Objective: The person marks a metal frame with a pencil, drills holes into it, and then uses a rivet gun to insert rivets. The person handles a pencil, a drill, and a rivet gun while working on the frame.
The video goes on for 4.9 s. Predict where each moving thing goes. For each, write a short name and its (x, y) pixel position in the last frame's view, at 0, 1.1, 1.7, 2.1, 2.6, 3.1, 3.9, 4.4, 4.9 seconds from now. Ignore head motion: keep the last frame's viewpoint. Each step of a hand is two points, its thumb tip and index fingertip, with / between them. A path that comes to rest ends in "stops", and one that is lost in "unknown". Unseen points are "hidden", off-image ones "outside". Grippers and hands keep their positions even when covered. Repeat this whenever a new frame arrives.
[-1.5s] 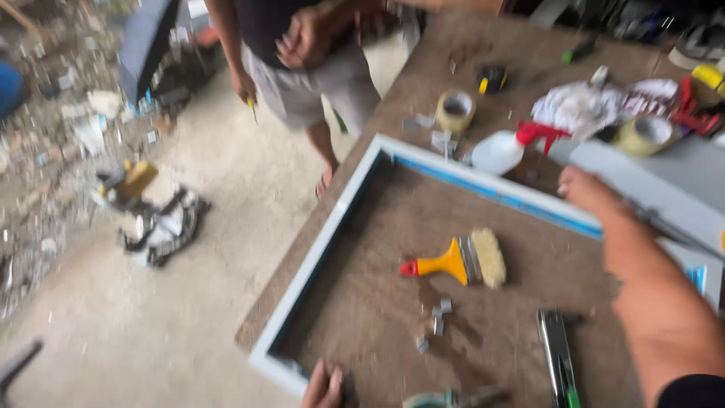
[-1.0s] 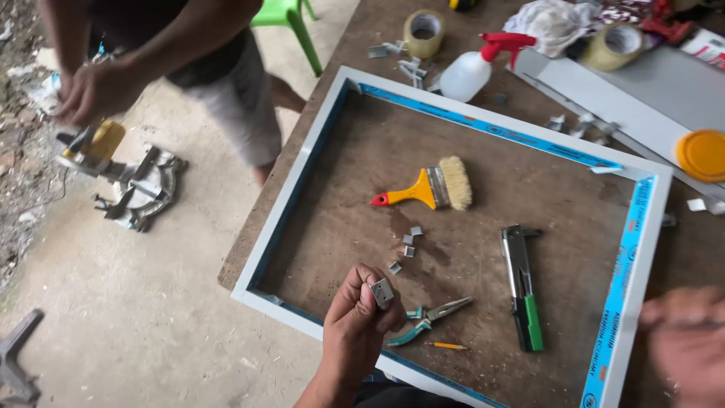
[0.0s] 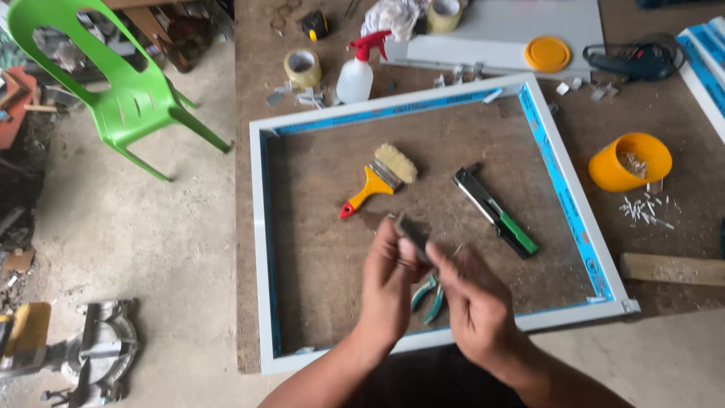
small aluminum angle bracket with holes: (406, 241) (398, 250) (387, 294) (413, 315) (444, 341) (445, 337) (457, 339) (448, 334) (450, 332)
flat metal file: (417, 239) (394, 233) (446, 220) (460, 226) stops
short yellow pencil: (473, 289) (473, 289) (473, 289) (473, 289) (473, 289) (473, 289) (478, 284) (454, 295) (446, 340)
left hand: (404, 238)/(407, 252) (382, 247)/(385, 259) (381, 289)/(386, 295) (428, 308)/(425, 315) (392, 346)/(401, 336) (406, 361)/(417, 350) (465, 292)/(459, 291) (443, 306)/(438, 308) (431, 345)/(451, 335)
right hand: (444, 283)/(432, 252) (427, 275)/(406, 247) (456, 235)/(454, 213) (428, 327)/(431, 306) (443, 349)/(437, 332) (448, 344)/(447, 331) stops

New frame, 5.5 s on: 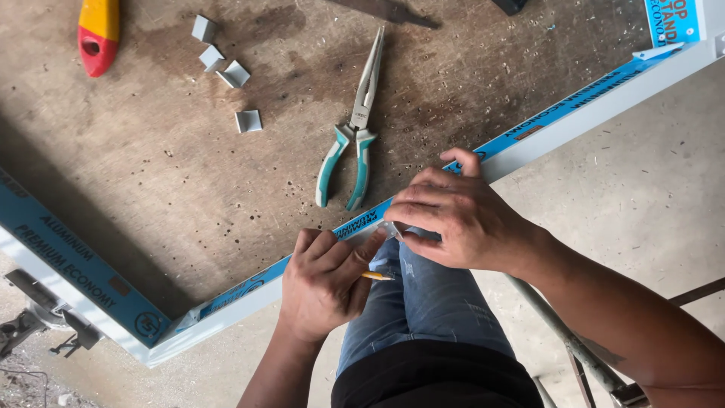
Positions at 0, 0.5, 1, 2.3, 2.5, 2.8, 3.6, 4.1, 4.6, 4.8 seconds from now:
right hand: (399, 228)/(390, 221) (398, 219)/(396, 215) (398, 221)/(398, 213) (404, 217)/(398, 214) (402, 217)/(396, 213) (401, 217)/(395, 213) (400, 215)/(393, 213) (400, 216)/(394, 212) (406, 216)/(402, 213) (408, 214)/(407, 214)

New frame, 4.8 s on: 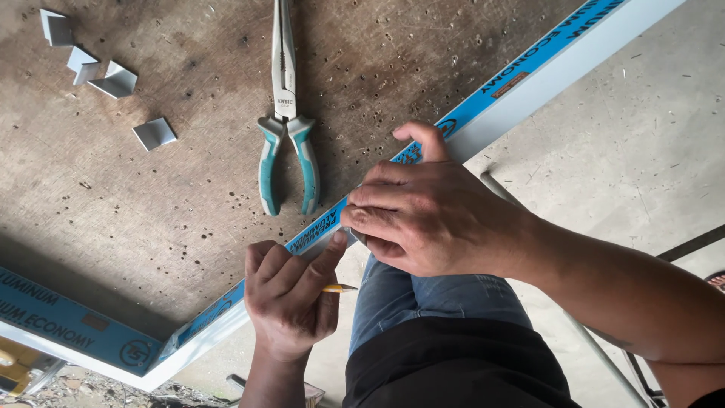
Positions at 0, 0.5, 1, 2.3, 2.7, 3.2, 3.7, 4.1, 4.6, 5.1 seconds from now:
short yellow pencil: (333, 288) (334, 288) (335, 286) outside outside (256, 300) (301, 281) (312, 274) (319, 273) (320, 275)
left hand: (329, 271)/(343, 236) (332, 272)/(343, 236) (335, 274)/(344, 235) outside/(225, 347) outside/(229, 380) (278, 310)/(299, 285) (322, 273)/(329, 261) (324, 245)/(339, 250) (333, 246)/(346, 246) (332, 249)/(345, 247)
right hand: (361, 220)/(358, 222) (370, 220)/(357, 219) (361, 221)/(361, 224) (358, 237)/(349, 233) (361, 234)/(352, 233) (363, 234)/(351, 231) (364, 234)/(353, 227) (363, 233)/(352, 225) stops

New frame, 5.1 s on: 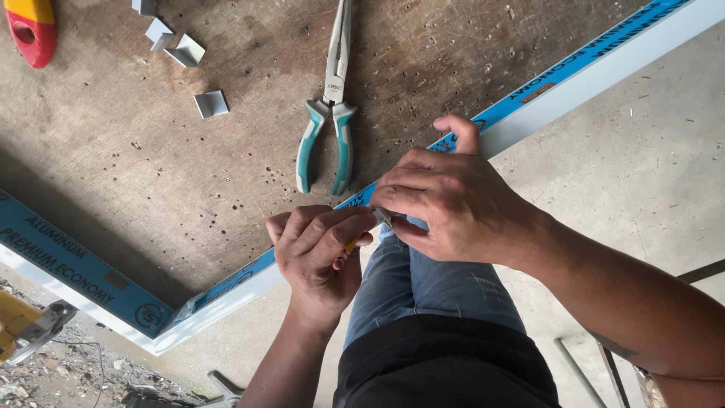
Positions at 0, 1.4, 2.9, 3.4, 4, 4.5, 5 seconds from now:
short yellow pencil: (350, 246) (351, 237) (358, 250) (366, 252) (366, 250) (350, 249) (338, 255)
left hand: (364, 223)/(374, 224) (349, 219)/(372, 225) (376, 237)/(381, 233) (379, 234)/(387, 234) (377, 239)/(386, 232) (368, 229)/(376, 241) (361, 240)/(372, 247)

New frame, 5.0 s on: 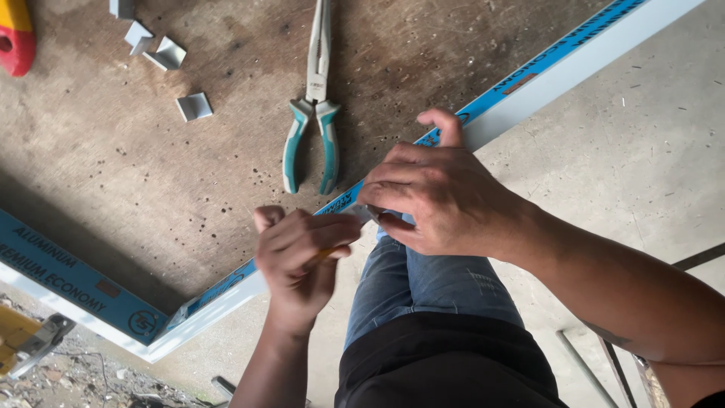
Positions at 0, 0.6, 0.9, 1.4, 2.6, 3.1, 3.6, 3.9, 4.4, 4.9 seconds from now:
small aluminum angle bracket with holes: (365, 213) (368, 215) (385, 187) (385, 58) stops
short yellow pencil: (325, 253) (235, 316) (134, 401) (197, 205) (214, 178) stops
left hand: (348, 237)/(360, 243) (254, 299)/(268, 304) (156, 382)/(179, 381) (214, 216)/(219, 223) (353, 233)/(323, 216) (378, 228)/(340, 222) stops
right hand: (375, 213)/(366, 202) (378, 210)/(368, 205) (386, 203)/(379, 170) (461, 47)/outside unknown

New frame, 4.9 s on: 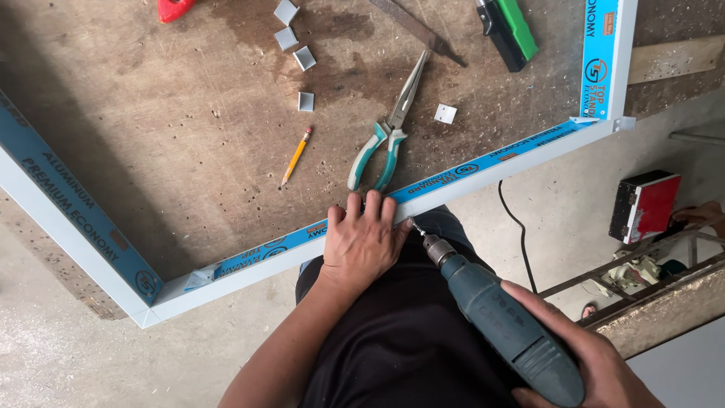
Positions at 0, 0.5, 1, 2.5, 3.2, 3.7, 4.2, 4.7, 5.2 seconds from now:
dark teal electric drill: (507, 326) (507, 324) (496, 326) (496, 315) (493, 318) (479, 309) (555, 333) (496, 382) (521, 336)
left hand: (413, 222)/(383, 214) (413, 222)/(385, 214) (390, 220)/(385, 219) (388, 216)/(386, 216) (385, 216)/(386, 218) (385, 215)/(385, 218) (409, 249)/(393, 202) (434, 275)/(439, 285) (412, 220)/(386, 209)
right hand: (509, 384)/(503, 276) (507, 382)/(505, 275) (518, 386)/(483, 266) (535, 384)/(480, 259) (509, 385)/(478, 261) (512, 379)/(462, 266) (567, 388)/(551, 275) outside/(475, 318) (530, 388)/(521, 273)

